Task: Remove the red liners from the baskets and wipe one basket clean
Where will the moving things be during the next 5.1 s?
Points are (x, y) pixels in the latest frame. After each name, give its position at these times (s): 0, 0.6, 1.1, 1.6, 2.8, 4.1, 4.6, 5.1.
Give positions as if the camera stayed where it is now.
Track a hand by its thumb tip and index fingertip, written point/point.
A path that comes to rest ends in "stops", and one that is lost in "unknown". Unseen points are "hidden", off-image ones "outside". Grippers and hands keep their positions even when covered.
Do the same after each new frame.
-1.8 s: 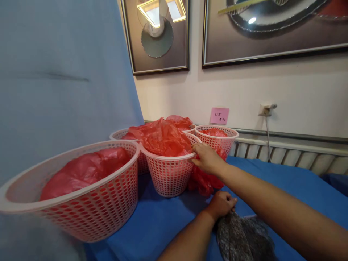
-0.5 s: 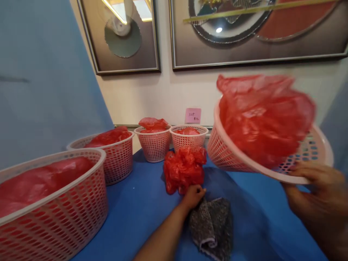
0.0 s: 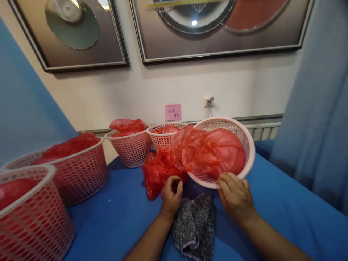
pink perforated plastic basket: (222, 152) (212, 170) (226, 177) (226, 177) (226, 177) (232, 179) (227, 177) (231, 176)
puffy red plastic liner: (209, 152) (204, 165) (219, 175) (230, 175) (224, 183) hidden (106, 188) (114, 182)
left hand: (181, 182)/(181, 180) (185, 184)/(187, 180) (210, 196)/(218, 200) (209, 213)/(218, 193) (218, 219)/(208, 183) unknown
right hand: (220, 185)/(215, 182) (207, 213)/(203, 201) (208, 191)/(203, 191) (209, 197)/(205, 191) (215, 222)/(209, 215) (209, 212)/(204, 201) (210, 209)/(205, 201) (210, 207)/(207, 200)

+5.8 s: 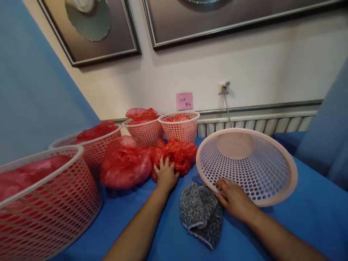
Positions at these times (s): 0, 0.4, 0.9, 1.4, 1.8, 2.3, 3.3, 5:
pink perforated plastic basket: (245, 166) (241, 163) (243, 164) (242, 164) (239, 162) (243, 163) (247, 166) (253, 167)
gray speckled cloth: (201, 214) (201, 214) (201, 214) (201, 214) (201, 214) (201, 214) (201, 214) (195, 194)
left hand: (177, 171)/(175, 163) (189, 164)/(188, 154) (184, 165)/(181, 157) (180, 166)/(177, 162) (184, 163)/(183, 158) (186, 169)/(188, 162) (181, 173)/(183, 168) (249, 174)/(248, 167)
right hand: (218, 192)/(214, 186) (218, 191)/(214, 185) (219, 192)/(214, 184) (219, 192)/(213, 184) (218, 191)/(213, 183) (218, 192)/(214, 186) (219, 193)/(215, 186) (206, 226)/(203, 217)

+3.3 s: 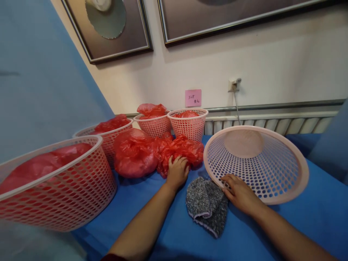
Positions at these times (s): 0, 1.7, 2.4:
gray speckled cloth: (207, 205) (200, 186) (206, 203)
left hand: (188, 167)/(189, 162) (256, 170)/(256, 163) (179, 145)/(181, 144)
right hand: (224, 188)/(220, 181) (210, 216)/(207, 208) (215, 196)/(217, 172)

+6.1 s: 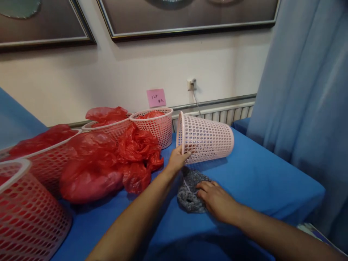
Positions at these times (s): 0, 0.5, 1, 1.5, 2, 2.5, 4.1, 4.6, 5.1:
pink perforated plastic basket: (204, 139) (194, 140) (192, 139) (190, 138) (190, 141) (191, 140) (188, 144) (189, 143) (192, 142)
gray speckled cloth: (193, 192) (196, 187) (211, 154) (193, 144) (206, 147) (191, 156) (221, 144) (217, 143) (193, 161)
left hand: (195, 151)/(194, 145) (188, 164)/(189, 162) (185, 167)/(187, 165) (188, 161)/(190, 163) (189, 165)/(192, 161) (193, 170)/(195, 166) (195, 172)/(199, 164) (193, 174)/(203, 165) (193, 170)/(191, 158)
right hand: (207, 200)/(196, 197) (198, 211)/(196, 179) (216, 159)/(215, 141) (190, 160)/(193, 142) (210, 149)/(205, 137) (191, 166)/(187, 153) (222, 136)/(221, 132) (217, 139)/(217, 133) (195, 172)/(189, 160)

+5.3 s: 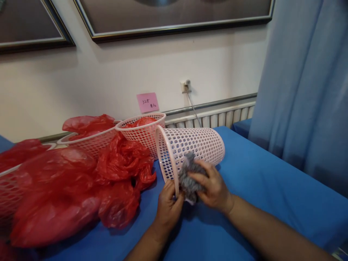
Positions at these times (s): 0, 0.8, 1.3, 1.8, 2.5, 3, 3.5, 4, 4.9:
pink perforated plastic basket: (189, 153) (191, 152) (192, 151) (192, 150) (197, 150) (200, 151) (192, 151) stops
gray speckled cloth: (191, 178) (222, 153) (191, 178) (222, 154) (225, 152) (185, 191) (205, 163) (223, 155) (200, 172)
left hand: (185, 189)/(187, 181) (186, 189)/(192, 187) unknown
right hand: (199, 180)/(192, 168) (221, 150)/(221, 141) (194, 191)/(186, 176) (220, 150)/(221, 142) (224, 148)/(226, 139) (191, 199)/(178, 184) (207, 168)/(203, 154) (220, 150)/(222, 141) (203, 172)/(199, 155)

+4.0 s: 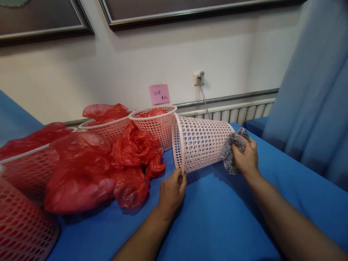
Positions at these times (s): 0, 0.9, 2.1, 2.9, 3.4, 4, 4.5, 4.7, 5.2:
gray speckled cloth: (234, 151) (210, 165) (206, 168) (215, 157) (202, 169) (222, 154) (230, 147) (221, 143) (239, 138)
left hand: (184, 175)/(185, 176) (186, 172)/(187, 178) (192, 173)/(193, 175) (192, 182)/(201, 169) (190, 182)/(198, 168) (186, 177)/(189, 175) (195, 186)/(200, 187) (195, 184)/(198, 185) (192, 183)/(195, 186)
right hand: (231, 146)/(234, 137) (212, 165)/(210, 149) (211, 168)/(209, 151) (219, 160)/(217, 147) (206, 179)/(203, 159) (223, 152)/(223, 141) (232, 149)/(238, 140) (212, 159)/(222, 139) (235, 147)/(233, 135)

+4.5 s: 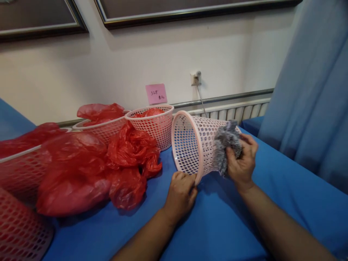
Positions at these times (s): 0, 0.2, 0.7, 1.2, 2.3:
gray speckled cloth: (226, 146) (217, 143) (235, 138) (197, 157) (234, 139)
left hand: (191, 186)/(197, 187) (191, 184)/(195, 185) (189, 183)/(191, 186) (187, 178)/(189, 179) (191, 179)/(191, 181)
right hand: (227, 149)/(234, 139) (208, 158)/(218, 139) (231, 146)/(229, 135) (202, 175)/(192, 167) (231, 144)/(232, 135)

